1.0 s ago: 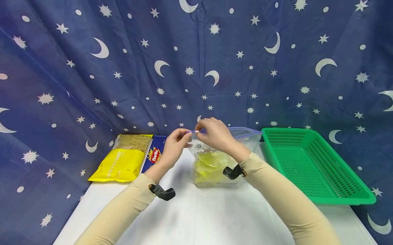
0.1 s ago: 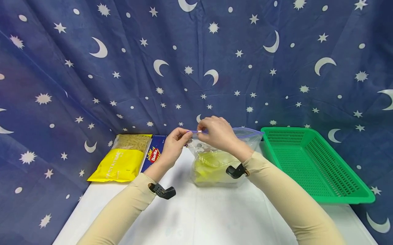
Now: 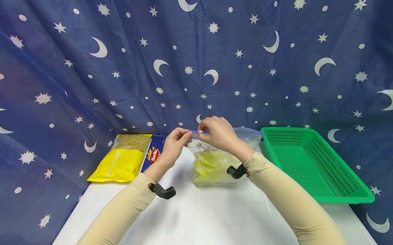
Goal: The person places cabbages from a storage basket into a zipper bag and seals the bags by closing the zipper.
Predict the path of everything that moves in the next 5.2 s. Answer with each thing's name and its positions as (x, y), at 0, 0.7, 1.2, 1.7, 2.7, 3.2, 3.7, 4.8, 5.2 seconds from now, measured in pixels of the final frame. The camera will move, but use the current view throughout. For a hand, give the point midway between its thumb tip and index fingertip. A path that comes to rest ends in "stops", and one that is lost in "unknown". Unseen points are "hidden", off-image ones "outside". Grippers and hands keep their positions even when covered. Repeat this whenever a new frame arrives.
right hand: (200, 133) (205, 134) (209, 134) (215, 135) (228, 135) (234, 136) (238, 136) (247, 137) (250, 137)

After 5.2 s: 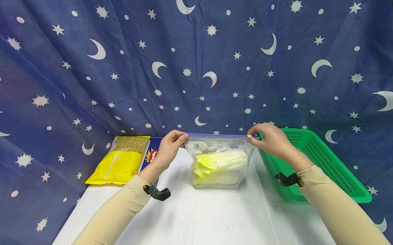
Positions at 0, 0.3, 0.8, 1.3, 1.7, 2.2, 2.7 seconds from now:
clear zipper bag with cabbage: (219, 161) (219, 161) (220, 161) (220, 161) (220, 160) (218, 153) (216, 138)
left hand: (187, 137) (186, 137) (186, 137) (186, 136) (186, 137) (184, 129) (185, 122)
right hand: (248, 138) (251, 138) (255, 139) (254, 139) (255, 140) (250, 128) (247, 121)

